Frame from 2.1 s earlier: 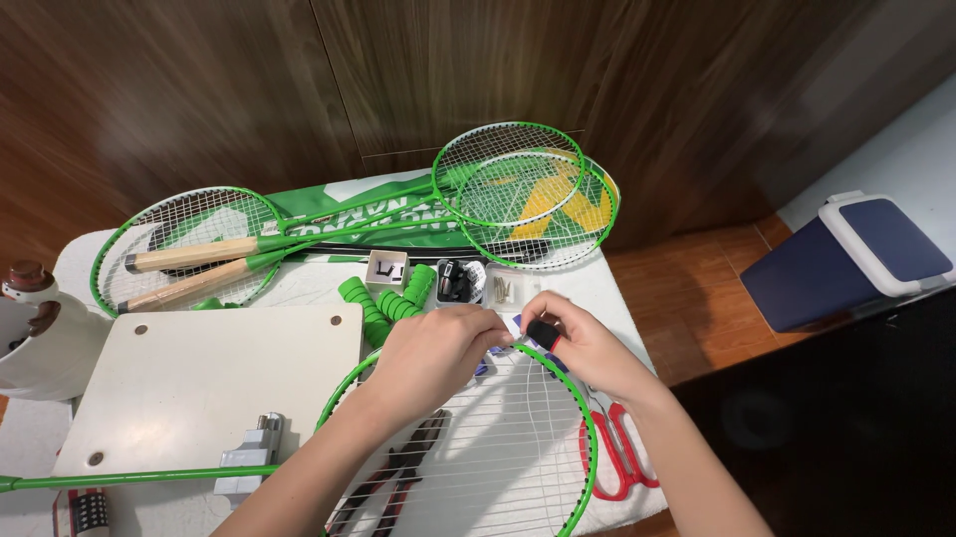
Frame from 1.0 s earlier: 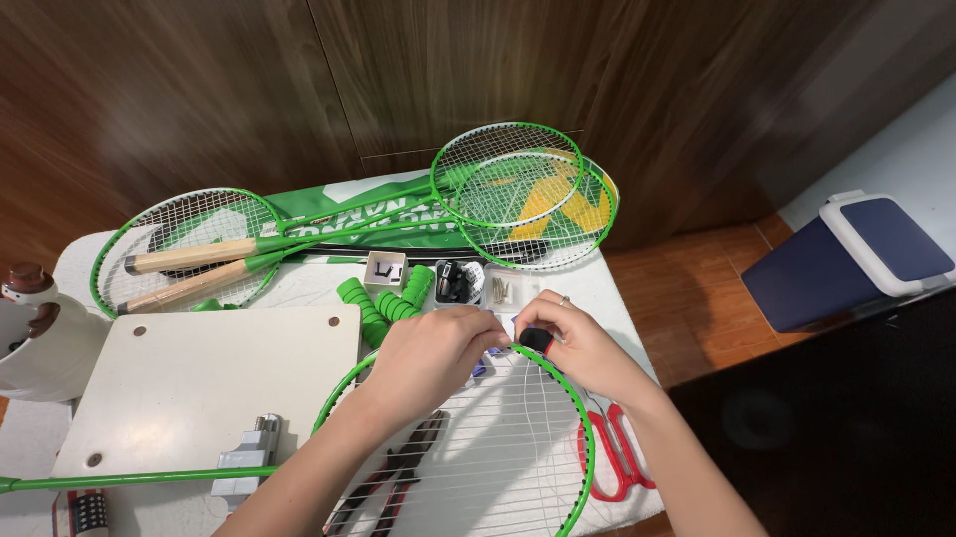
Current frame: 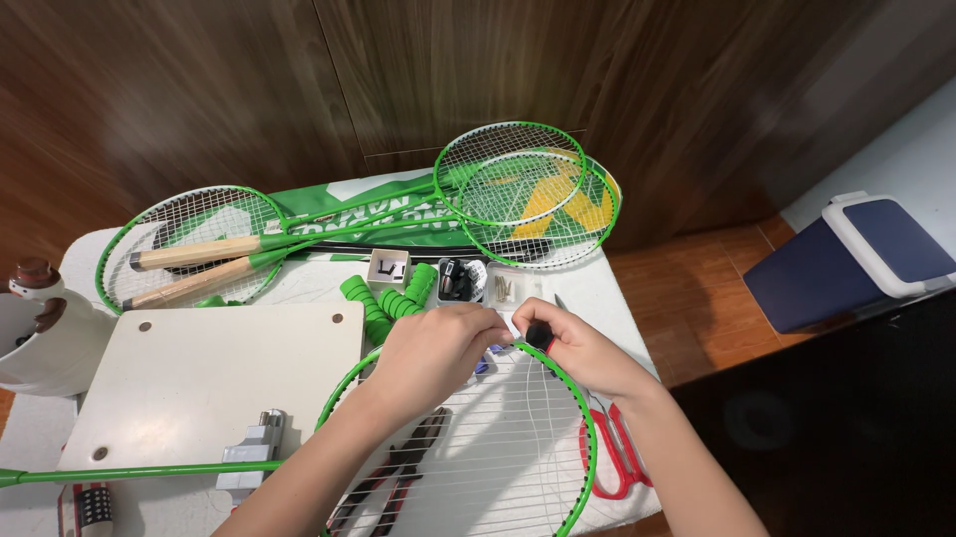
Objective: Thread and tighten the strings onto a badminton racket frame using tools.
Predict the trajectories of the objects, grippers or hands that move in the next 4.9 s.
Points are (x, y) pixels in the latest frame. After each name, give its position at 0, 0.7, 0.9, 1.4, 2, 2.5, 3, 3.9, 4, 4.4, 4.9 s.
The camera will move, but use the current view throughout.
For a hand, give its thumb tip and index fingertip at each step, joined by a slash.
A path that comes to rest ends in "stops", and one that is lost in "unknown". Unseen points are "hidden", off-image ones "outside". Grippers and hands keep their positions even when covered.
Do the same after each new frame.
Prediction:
white racket string: (529, 380) (529, 380) (529, 380) (528, 379) (531, 370) (552, 351) (535, 364) stops
left hand: (500, 337)/(502, 338) (502, 337)/(498, 339) (501, 339)/(499, 339) (504, 340)/(496, 341) (518, 340)/(509, 354) (503, 344)/(494, 345) (508, 336)/(481, 342) stops
right hand: (535, 348)/(522, 340) (537, 352)/(529, 342) (533, 348)/(526, 338) (540, 338)/(524, 295) (545, 340)/(526, 309) (581, 314)/(558, 304) (559, 330)/(544, 325) (558, 336)/(539, 332) (563, 340)/(539, 334) (555, 338)/(540, 336) (547, 336)/(538, 334)

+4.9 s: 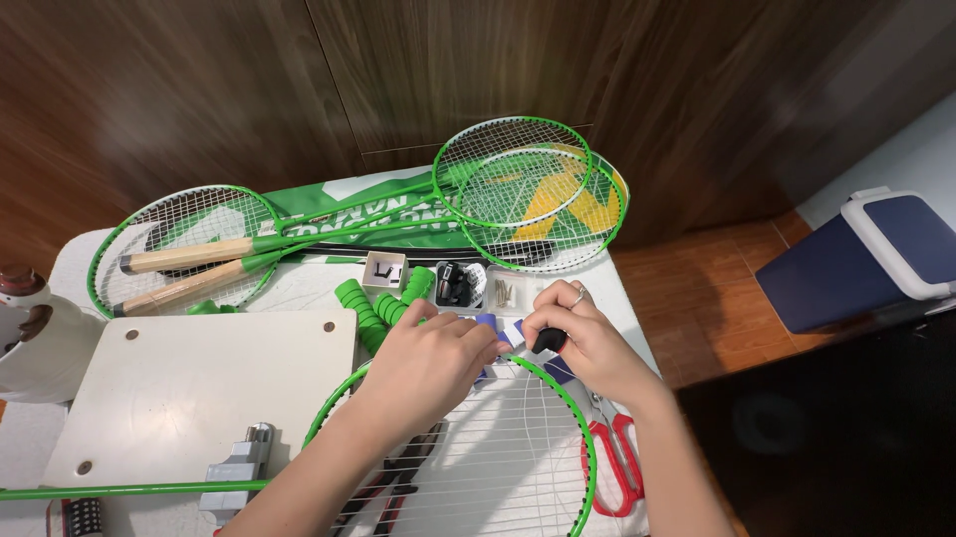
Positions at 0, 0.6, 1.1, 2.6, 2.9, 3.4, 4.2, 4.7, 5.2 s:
right hand: (546, 345)/(535, 343) (549, 345)/(538, 345) (542, 350)/(533, 346) (528, 356)/(525, 350) (527, 355)/(528, 345) (528, 352)/(532, 342) (524, 356)/(530, 348) (535, 354)/(529, 338) (525, 356)/(523, 354)

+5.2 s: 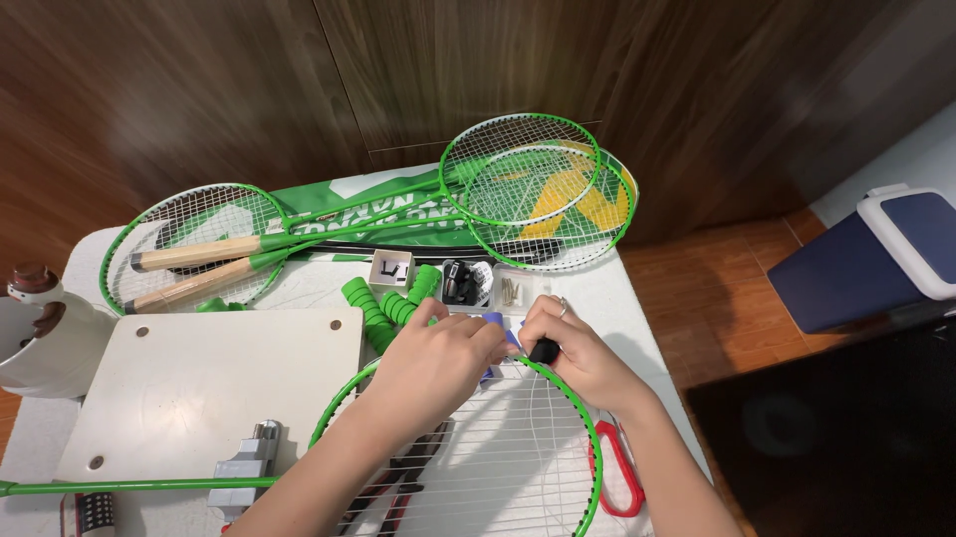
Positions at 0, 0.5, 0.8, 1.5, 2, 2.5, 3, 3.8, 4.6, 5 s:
white racket string: (532, 383) (533, 381) (534, 381) (535, 381) (534, 382) (560, 407) (558, 469) (576, 528) (554, 401) (548, 384)
left hand: (506, 355)/(483, 351) (509, 353)/(485, 351) (509, 353)/(485, 353) (506, 351)/(485, 354) (505, 348)/(481, 352) (521, 377)/(494, 372) (583, 520)/(556, 501) (576, 536)/outside (477, 410)/(473, 366) (492, 391)/(489, 353)
right hand: (531, 355)/(529, 353) (541, 354)/(537, 345) (537, 350)/(538, 347) (543, 354)/(535, 349) (570, 365)/(545, 345) (571, 422)/(570, 391) (618, 520)/(579, 483) outside (613, 405)/(574, 375) (570, 384)/(554, 368)

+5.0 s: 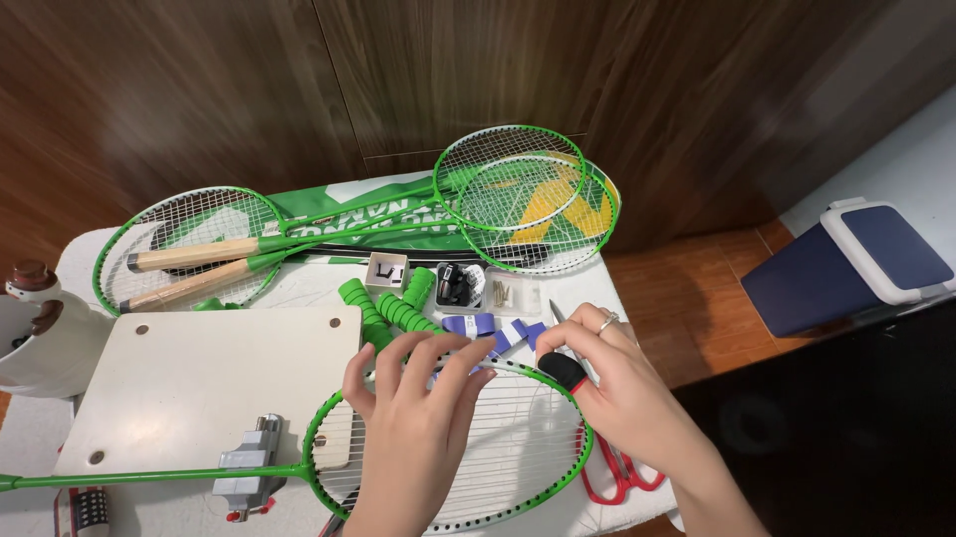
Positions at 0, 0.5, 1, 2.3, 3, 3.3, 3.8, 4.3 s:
right hand: (558, 373)/(543, 357) (581, 383)/(542, 354) (585, 387)/(539, 348) (574, 376)/(539, 350) (572, 370)/(542, 359) stops

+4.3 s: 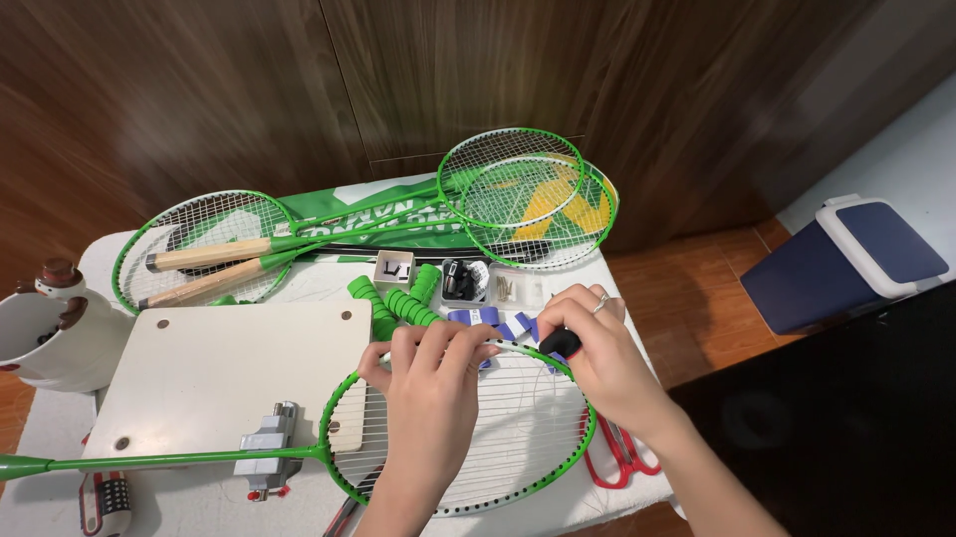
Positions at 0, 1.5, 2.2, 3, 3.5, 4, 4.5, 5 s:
white racket string: (541, 355) (608, 296) (618, 320) (614, 319) (631, 320) (629, 319) (621, 325) (622, 324)
right hand: (568, 350)/(546, 341) (544, 327)/(539, 338) (547, 338)/(546, 330) (542, 349)/(535, 337) (571, 367)/(522, 339) (552, 342)/(534, 336) (554, 347)/(536, 343) (551, 347)/(528, 344)

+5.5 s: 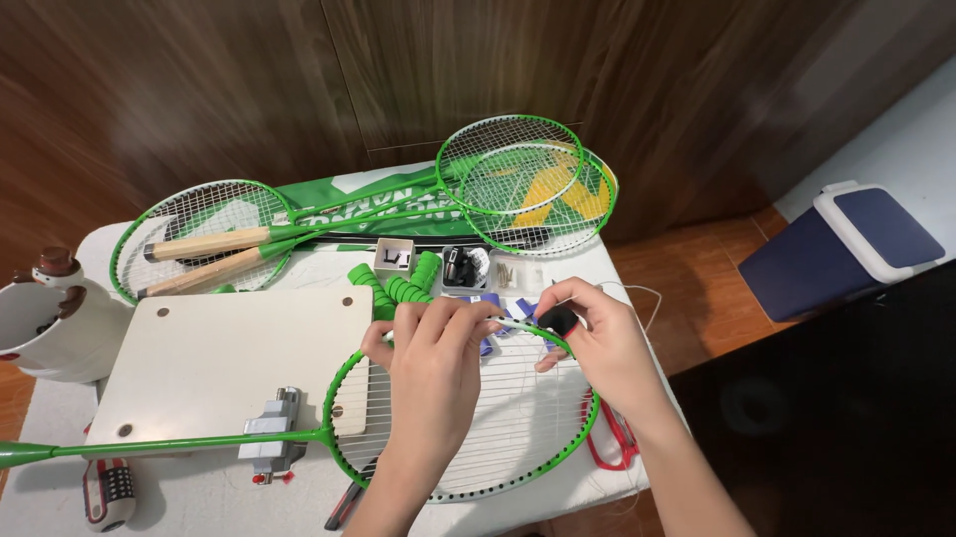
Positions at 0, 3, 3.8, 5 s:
white racket string: (615, 286) (629, 311) stops
pliers with red and black handles: (363, 476) (492, 445) (552, 441) (562, 445)
left hand: (491, 327)/(491, 312) (494, 496)/(470, 450) (493, 339)/(486, 290) (526, 302)/(499, 314)
right hand: (557, 324)/(538, 310) (500, 482)/(474, 469) (572, 458)/(558, 452) (580, 483)/(566, 454)

